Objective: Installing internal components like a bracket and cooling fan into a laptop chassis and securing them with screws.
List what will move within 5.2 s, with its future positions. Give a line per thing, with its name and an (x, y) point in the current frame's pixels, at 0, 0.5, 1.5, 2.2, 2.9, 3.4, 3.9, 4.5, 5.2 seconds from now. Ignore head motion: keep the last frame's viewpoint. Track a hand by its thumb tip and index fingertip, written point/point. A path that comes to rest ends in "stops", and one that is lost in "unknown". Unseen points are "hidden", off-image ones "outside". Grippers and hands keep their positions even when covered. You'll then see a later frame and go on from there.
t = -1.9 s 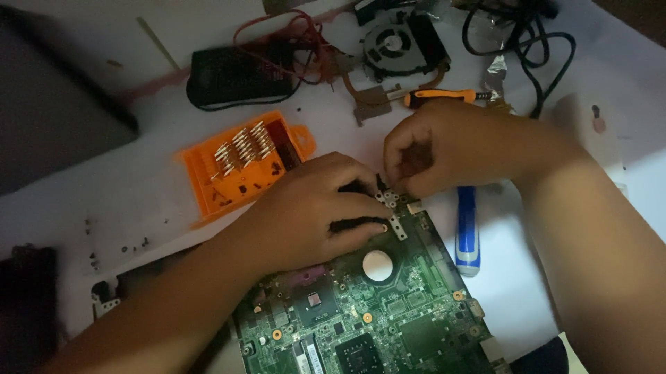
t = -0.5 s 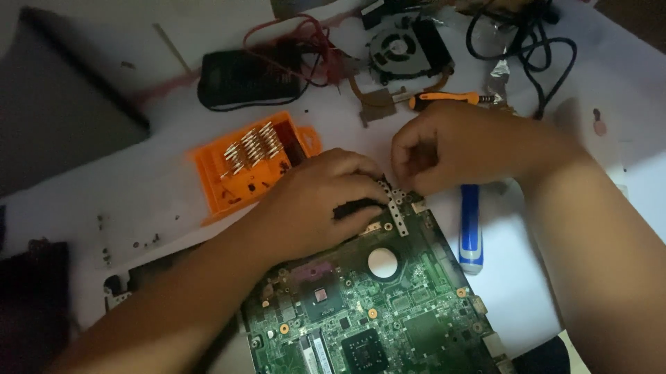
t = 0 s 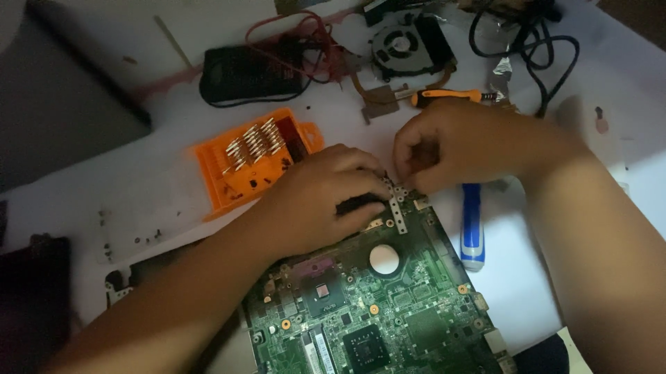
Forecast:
silver metal hinge bracket: (395, 203) (393, 175) (402, 185) (402, 181) (408, 179) (411, 183) (409, 177) (419, 156) (390, 172)
left hand: (380, 209)/(388, 195) (385, 211)/(398, 179) (367, 194)/(395, 181) (376, 199)/(391, 186) (378, 200)/(400, 174) (381, 203)/(401, 174) (377, 200)/(399, 163) (376, 200)/(393, 142) (361, 177)/(386, 151)
right hand: (416, 186)/(405, 188) (422, 168)/(423, 179) (411, 178)/(418, 183) (410, 176)/(410, 177) (418, 186)/(452, 187) (414, 179)/(422, 180) (420, 189)/(424, 194) (435, 158)/(428, 148) (405, 167)/(388, 152)

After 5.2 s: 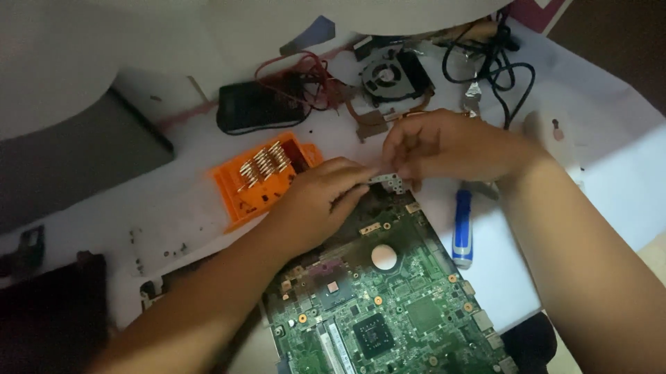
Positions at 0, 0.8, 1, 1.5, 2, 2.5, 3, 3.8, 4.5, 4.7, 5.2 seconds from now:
silver metal hinge bracket: (388, 182) (391, 183) (390, 185) (391, 189) (384, 194) (384, 194) (386, 196) (393, 188) (396, 201) (398, 199) (407, 190)
left hand: (364, 187)/(383, 165) (375, 200)/(383, 176) (379, 208)/(386, 180) (382, 216)/(385, 187) (375, 209)/(381, 188) (379, 214)/(375, 194) (381, 219)/(375, 198) (371, 187)/(375, 178) (373, 184)/(379, 162) (369, 190)/(380, 164) (369, 193)/(383, 176)
right hand: (400, 177)/(385, 165) (394, 168)/(388, 161) (393, 167)/(386, 158) (388, 170)/(380, 163) (392, 179)/(388, 176) (389, 182)/(383, 174) (385, 184)/(379, 172) (407, 187)/(396, 182) (389, 192)/(398, 202) (409, 192)/(424, 193) (427, 170)/(428, 187)

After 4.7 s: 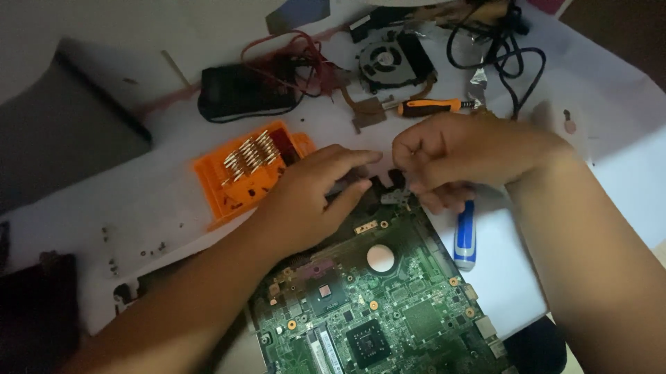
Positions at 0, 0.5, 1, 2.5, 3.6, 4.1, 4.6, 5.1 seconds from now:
silver metal hinge bracket: (398, 194) (407, 184) (406, 200) (399, 194) (401, 198) (397, 206) (410, 197) (414, 198)
left hand: (367, 185)/(379, 156) (366, 188)/(382, 169) (370, 201)/(384, 191) (373, 208)/(385, 194) (373, 207)/(387, 170) (380, 211)/(391, 201) (381, 212)/(389, 185) (374, 203)/(383, 191)
right hand: (410, 187)/(426, 188) (430, 163)/(430, 181) (421, 181)/(434, 201) (410, 175)/(424, 189) (423, 180)/(416, 177) (406, 191)/(396, 187) (424, 178)/(414, 180) (424, 179)/(412, 186)

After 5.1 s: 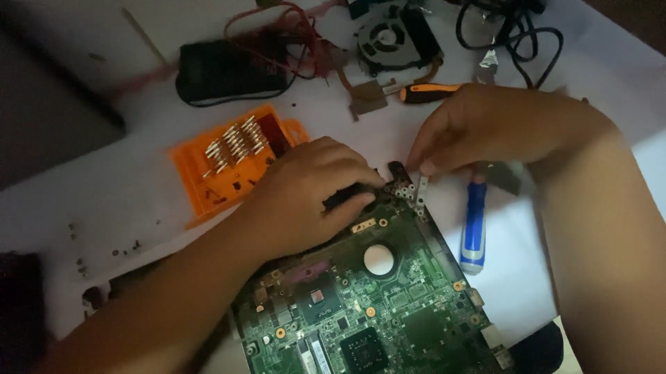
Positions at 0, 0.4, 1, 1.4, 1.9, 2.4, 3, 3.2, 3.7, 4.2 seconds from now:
silver metal hinge bracket: (415, 192) (420, 192) (413, 189) (427, 200) (454, 280) (509, 266) (443, 214) (444, 223) (453, 225) (453, 225)
blue-handled screwdriver: (475, 220) (475, 220) (475, 220) (475, 220) (475, 220) (475, 220) (475, 220) (491, 217) (492, 219) (484, 231)
left hand: (372, 198)/(382, 185) (375, 205)/(385, 188) (376, 220)/(399, 199) (368, 199)/(387, 196) (358, 204)/(380, 201) (362, 202)/(375, 202) (361, 201)/(367, 199) (360, 212)/(364, 204) (370, 368)/(382, 289) outside/(350, 354)
right hand: (427, 171)/(413, 179) (424, 162)/(410, 172) (407, 162)/(390, 162) (418, 177)/(393, 176) (504, 272)/(490, 251) (510, 279)/(514, 259) (480, 237)/(459, 229) (475, 227)/(478, 201) (477, 223)/(491, 197) (469, 243)/(474, 200)

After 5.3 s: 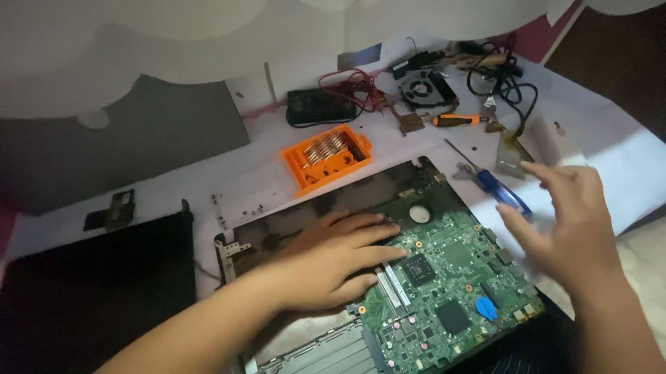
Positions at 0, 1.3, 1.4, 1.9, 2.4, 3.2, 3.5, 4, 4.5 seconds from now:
cooling fan with copper heat pipe: (425, 91) (425, 91) (425, 91) (425, 91) (443, 82) (455, 77) (456, 70) (460, 52) (468, 67)
orange and black screwdriver: (458, 119) (458, 119) (458, 119) (458, 119) hidden hidden hidden (469, 111) hidden
left hand: (371, 279)/(406, 254) (382, 283)/(403, 258) (381, 285)/(400, 259) (389, 277)/(401, 255) (394, 276)/(400, 257) (394, 286)/(393, 256) (393, 291)/(402, 250) (392, 292)/(401, 251) (392, 277)/(400, 251)
right hand: (503, 211)/(523, 164) (450, 247)/(447, 212) (443, 248)/(442, 209) (482, 189)/(467, 178) (424, 103)/(442, 60) (441, 102)/(460, 55) (445, 95)/(467, 67) (457, 73)/(469, 64) (458, 88)/(470, 67)

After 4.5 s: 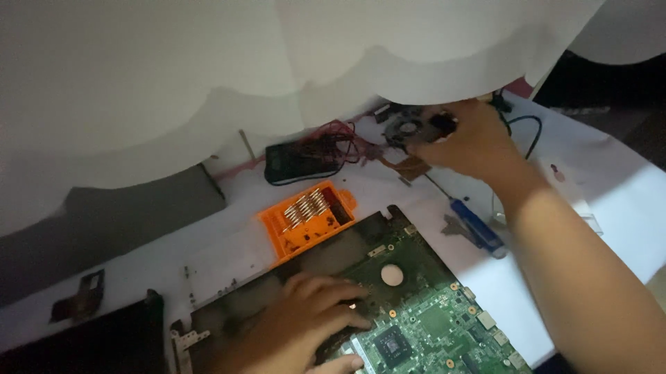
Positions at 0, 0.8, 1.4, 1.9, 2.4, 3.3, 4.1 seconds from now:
cooling fan with copper heat pipe: (414, 129) (445, 152) (446, 227) (441, 292) (441, 292) (453, 298) (438, 256)
left hand: (361, 362)/(370, 326) (357, 371)/(368, 333) (351, 363)/(364, 331) (332, 326)/(344, 296) (315, 304)/(334, 280) (314, 289)/(334, 277) (317, 289)/(333, 270)
right hand: (409, 148)/(421, 126) (439, 172)/(453, 153) (449, 264)/(460, 230) (443, 337)/(450, 303) (472, 334)/(468, 260) (487, 338)/(437, 250) (480, 313)/(423, 210)

